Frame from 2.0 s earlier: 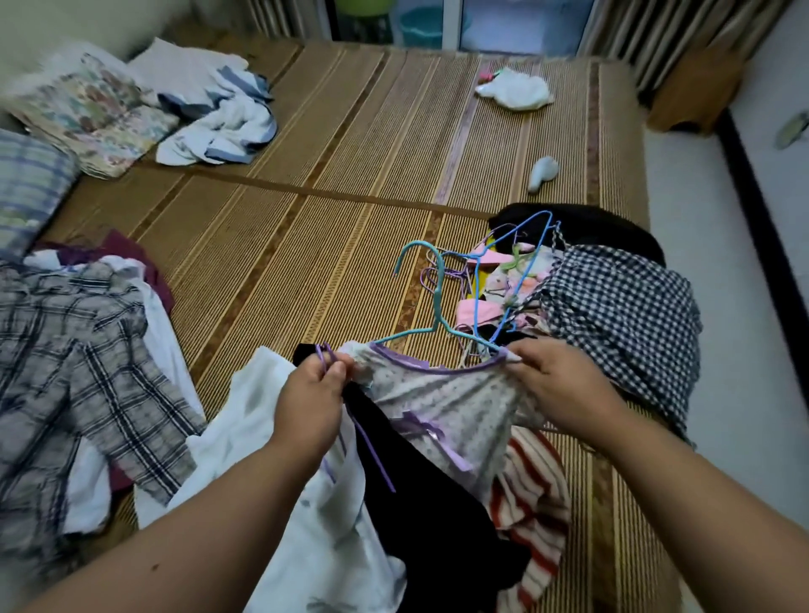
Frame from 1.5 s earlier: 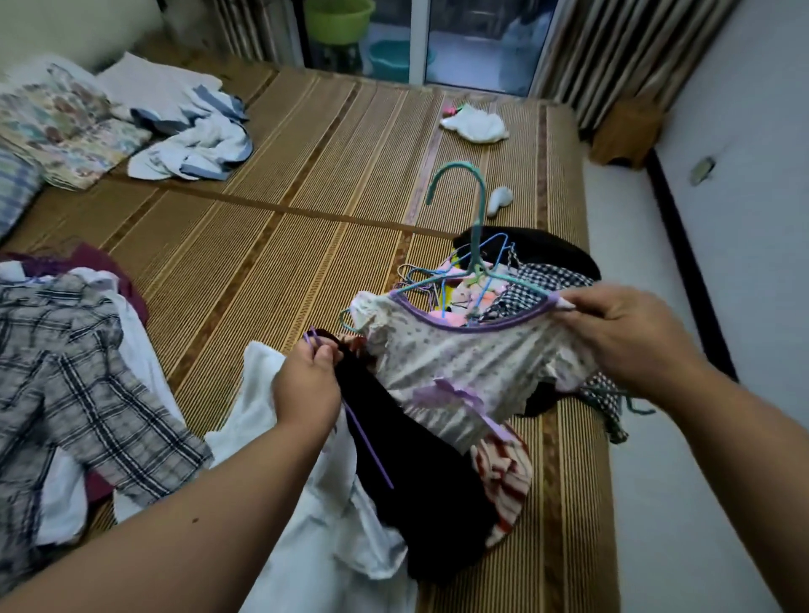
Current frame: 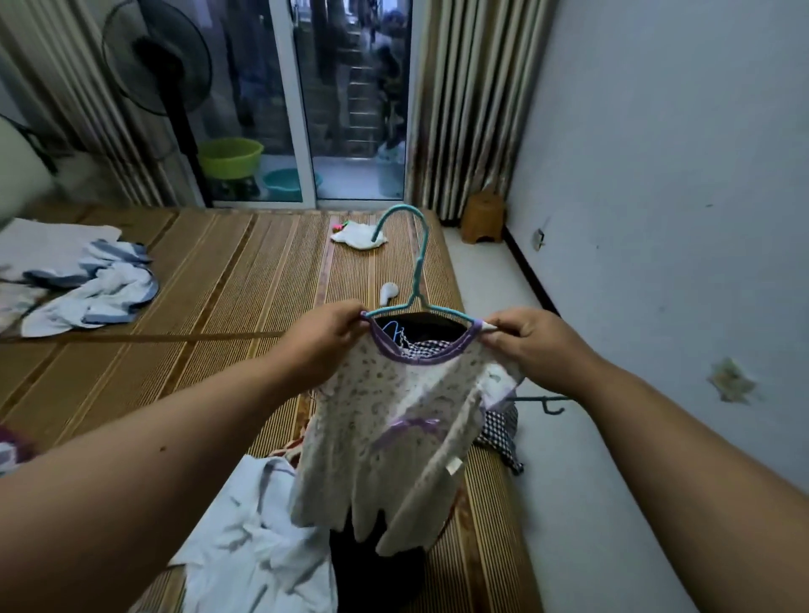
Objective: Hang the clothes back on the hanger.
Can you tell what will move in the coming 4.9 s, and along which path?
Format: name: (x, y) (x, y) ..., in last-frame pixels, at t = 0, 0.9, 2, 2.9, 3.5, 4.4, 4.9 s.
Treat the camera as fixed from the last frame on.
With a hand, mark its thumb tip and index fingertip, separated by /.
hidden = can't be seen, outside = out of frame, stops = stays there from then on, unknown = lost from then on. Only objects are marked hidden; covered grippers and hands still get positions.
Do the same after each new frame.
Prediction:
floral child's dress with purple bow on teal hanger: (402, 436) (606, 337) (451, 346) (438, 377) stops
white collared shirt on purple hanger: (259, 537) (259, 537) (259, 537) (259, 537) (259, 537) (264, 546) (342, 556)
black top on purple hanger: (373, 575) (373, 575) (373, 575) (373, 575) (373, 575) (383, 557) (397, 517)
left hand: (367, 318)/(369, 329) (511, 305)/(517, 306) (387, 362)/(390, 361) (395, 393)/(368, 385) (383, 525)/(357, 503) (329, 507)/(340, 525) (300, 476)/(283, 470)
right hand: (477, 333)/(470, 341) (613, 235)/(619, 243) (406, 299)/(404, 304) (396, 351)/(375, 341) (396, 476)/(370, 460) (314, 507)/(314, 506) (325, 516)/(310, 520)

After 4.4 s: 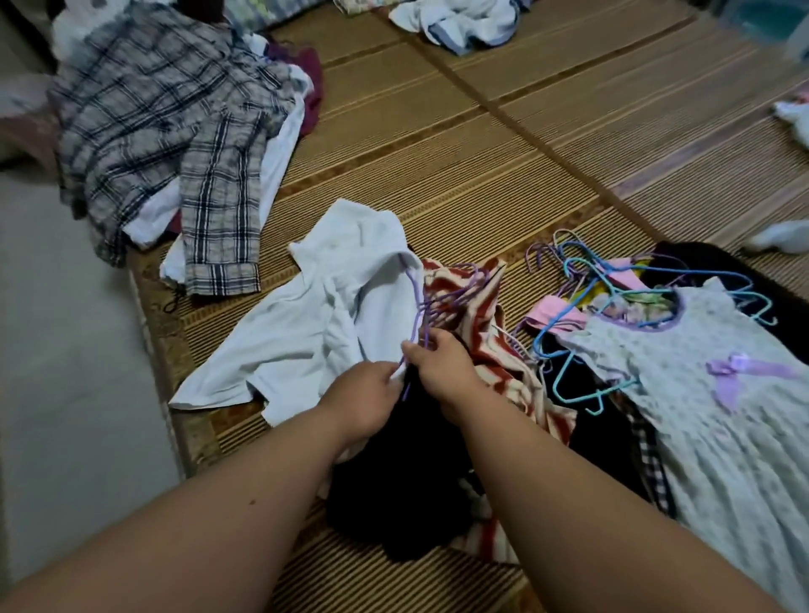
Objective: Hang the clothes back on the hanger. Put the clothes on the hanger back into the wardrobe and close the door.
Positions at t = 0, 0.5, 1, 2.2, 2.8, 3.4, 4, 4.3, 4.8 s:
white collared shirt on purple hanger: (322, 316) (323, 432) (235, 401) (240, 356) (222, 374) outside hidden hidden hidden
black top on purple hanger: (404, 480) (444, 492) (452, 495) (336, 496) (313, 518) (265, 529) hidden hidden hidden
red and cream striped garment on hanger: (493, 367) (493, 367) (501, 368) (428, 458) (400, 459) (338, 376) hidden hidden hidden
left hand: (407, 364)/(398, 395) (371, 254)/(374, 233) (264, 126)/(279, 159) (375, 372)/(384, 377) (357, 388)/(354, 405) (69, 74)/(101, 62) unknown
right hand: (399, 346)/(400, 344) (358, 358)/(339, 337) (486, 342)/(481, 333) (483, 413)/(520, 418) (459, 430)/(444, 434) (358, 188)/(291, 176) unknown

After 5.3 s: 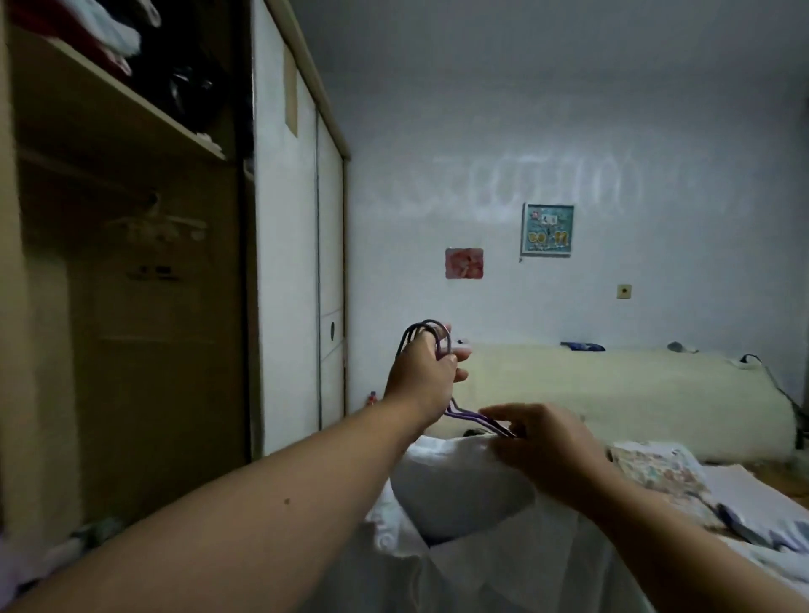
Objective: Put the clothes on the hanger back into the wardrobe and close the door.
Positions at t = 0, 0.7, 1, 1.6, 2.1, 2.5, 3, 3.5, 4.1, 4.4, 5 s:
white collared shirt on purple hanger: (480, 556) (276, 393) (283, 343) (243, 302) (186, 259) (170, 250) (161, 258) (157, 260) (177, 276) (177, 276) hidden
black top on purple hanger: hidden hidden hidden hidden (238, 287) (211, 275) (210, 281) (208, 286) (227, 302) (227, 302) hidden
left hand: (448, 350)/(456, 326) (274, 304)/(273, 299) (259, 274)/(258, 270) (220, 233)/(212, 226) (175, 190)/(162, 187) (151, 183)/(136, 164) (144, 202)/(127, 184) (137, 200)/(120, 181) (178, 237)/(172, 207) (254, 286)/(252, 258) (462, 449)/(468, 423)
right hand: (489, 438)/(470, 403) (299, 356)/(288, 338) (285, 319)/(272, 306) (237, 274)/(232, 266) (181, 228)/(182, 225) (159, 214)/(165, 211) (142, 228)/(147, 231) (167, 233)/(166, 232) (177, 241)/(183, 208) (249, 283)/(242, 250) (470, 462)/(470, 425)

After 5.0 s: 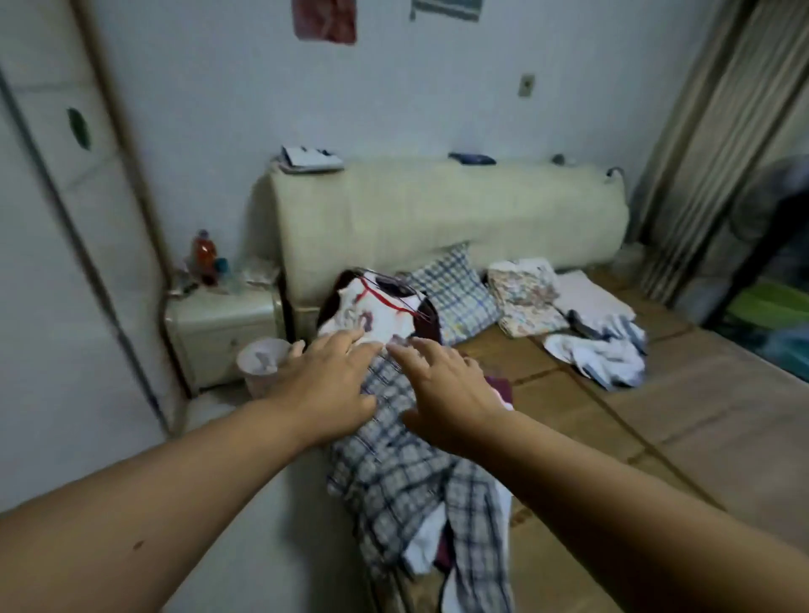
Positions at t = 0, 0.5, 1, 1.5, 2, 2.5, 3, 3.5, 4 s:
left hand: (380, 391)/(383, 330) outside unknown
right hand: (396, 408)/(388, 334) outside unknown

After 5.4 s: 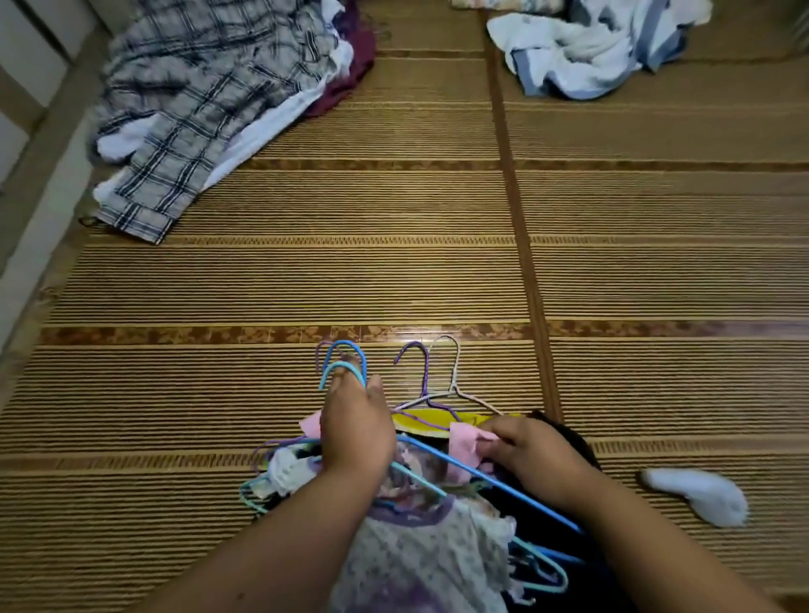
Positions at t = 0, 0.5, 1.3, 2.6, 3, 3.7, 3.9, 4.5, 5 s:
floral child's dress with purple bow on teal hanger: (417, 562) (431, 550) outside hidden hidden hidden hidden hidden hidden
bunch of checked, pink and black clothes on hangers: (461, 461) (454, 455) (469, 588) hidden hidden hidden hidden hidden hidden
yellow dress on dark purple hanger: (430, 421) (430, 421) (434, 485) hidden hidden hidden hidden hidden hidden
left hand: (370, 371)/(359, 382) (395, 385)/(381, 389) (364, 456)/(383, 460) unknown
right hand: (473, 442)/(481, 460) (454, 406)/(462, 385) (459, 462)/(467, 470) unknown

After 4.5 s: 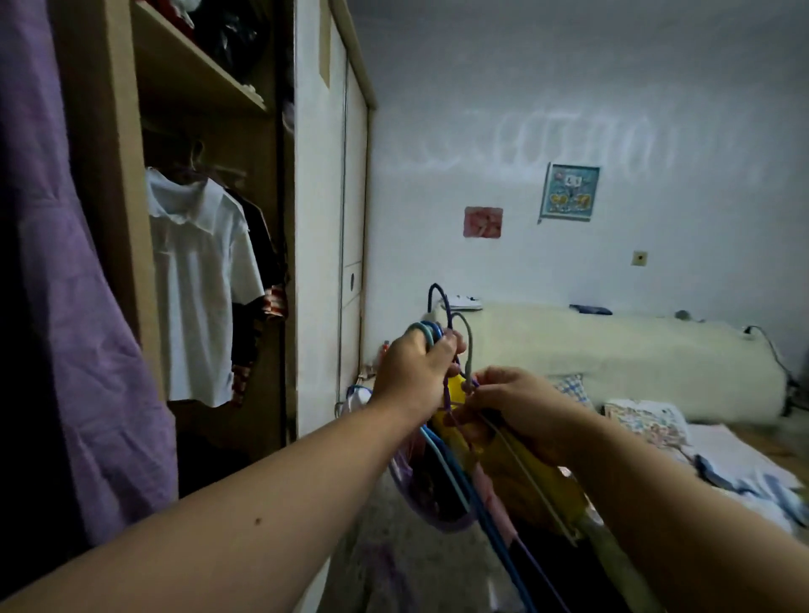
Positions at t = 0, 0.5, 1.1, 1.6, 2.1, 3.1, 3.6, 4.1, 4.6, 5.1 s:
floral child's dress with purple bow on teal hanger: (411, 556) (309, 504) (338, 395) (340, 356) (316, 339) (249, 264) (184, 215) (147, 199) (138, 209) (128, 213)
bunch of checked, pink and black clothes on hangers: (499, 518) (370, 481) (368, 377) (359, 339) (343, 318) (277, 243) (222, 199) (192, 189) (184, 199) (180, 197)
yellow dress on dark purple hanger: (537, 487) (444, 464) (413, 373) (399, 341) (368, 316) (231, 227) (176, 177) (140, 159) (137, 176) (140, 172)
left hand: (450, 326)/(461, 344) (379, 315)/(390, 318) (364, 274)/(374, 275) (343, 256)/(351, 254) (312, 246)/(319, 247) (243, 168)/(241, 167) (193, 123)/(180, 127) (160, 109)/(133, 98) (149, 128)/(139, 107) (144, 132)/(145, 105)
right hand: (465, 402)/(458, 404) (392, 366)/(388, 369) (375, 308)/(375, 311) (367, 302)/(363, 304) (335, 277)/(331, 281) (250, 216)/(253, 212) (192, 168)/(197, 170) (159, 151)/(161, 157) (159, 155)/(159, 165) (176, 160)/(171, 158)

